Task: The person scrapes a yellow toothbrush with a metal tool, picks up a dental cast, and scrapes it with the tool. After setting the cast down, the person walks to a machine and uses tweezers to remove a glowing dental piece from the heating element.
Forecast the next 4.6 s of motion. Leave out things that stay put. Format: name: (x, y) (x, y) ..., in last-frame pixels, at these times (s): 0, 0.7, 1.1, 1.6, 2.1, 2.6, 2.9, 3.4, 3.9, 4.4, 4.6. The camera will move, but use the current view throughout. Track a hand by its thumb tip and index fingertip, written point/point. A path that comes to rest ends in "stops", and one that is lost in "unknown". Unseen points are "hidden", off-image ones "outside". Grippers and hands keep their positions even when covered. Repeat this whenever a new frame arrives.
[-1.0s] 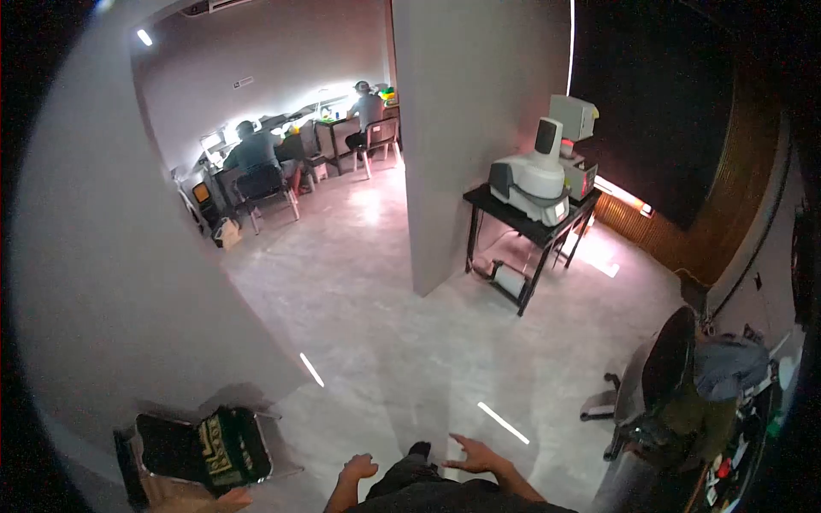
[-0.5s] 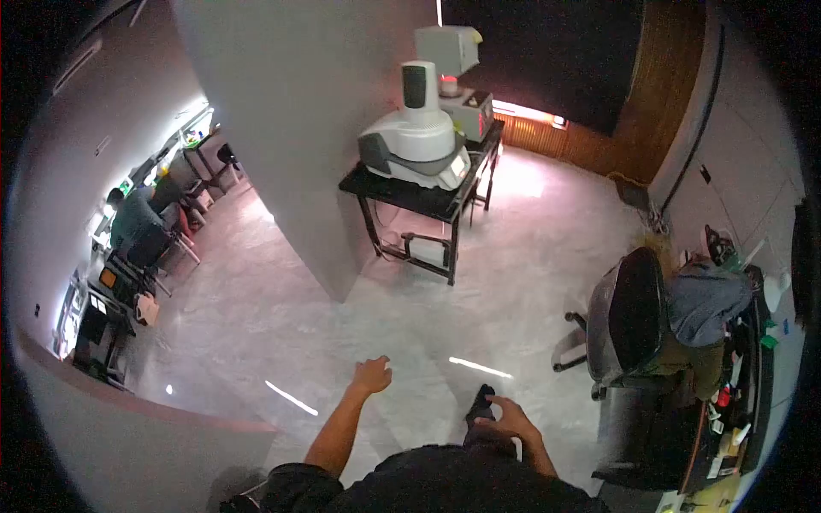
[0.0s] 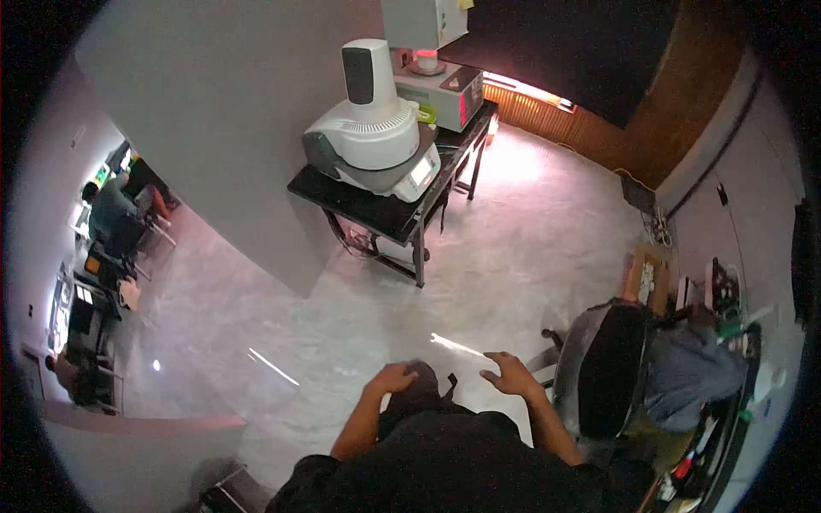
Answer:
metal tweezers: hidden hidden (444, 149) (444, 149) (444, 149) (444, 149) (440, 147) (486, 104) (470, 62) (445, 47) (442, 48)
left hand: (417, 376)/(408, 365) (480, 231)/(477, 230) (450, 275)/(445, 279) (460, 237)/(466, 236) (443, 196)/(450, 204) (443, 183)/(446, 201) (443, 195)/(450, 207) (443, 186)/(449, 200) (441, 198)/(448, 211) (443, 201)/(447, 216) (446, 209)/(446, 226)
right hand: (479, 375)/(485, 354) (517, 248)/(518, 246) (549, 192)/(547, 191) (538, 152)/(534, 150) (518, 142)/(512, 143) (454, 149)/(446, 142) (449, 150)/(446, 146) (493, 103)/(487, 103) (476, 64)/(473, 63) (447, 49)/(447, 48) (445, 49)/(444, 49)

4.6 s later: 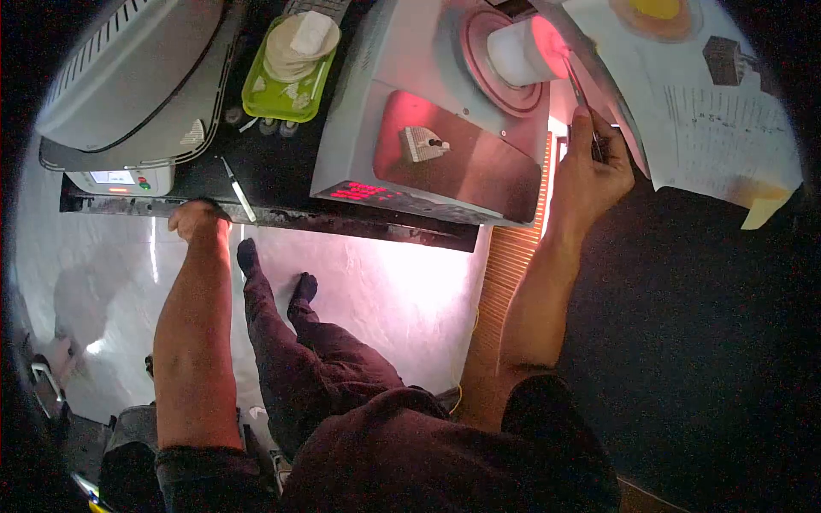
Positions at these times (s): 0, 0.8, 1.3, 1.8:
metal tweezers: (582, 103) (582, 104) (589, 128) (520, 224)
glowing dental piece on a small firing tray: (555, 46) (556, 45) (563, 58) (503, 153)
left hand: (211, 210)/(183, 224) (215, 206)/(186, 221) (194, 200)/(188, 224) (204, 205)/(184, 222)
right hand: (580, 112)/(581, 111) (580, 107)/(584, 108) (588, 137)/(591, 135) (517, 234)/(526, 226)

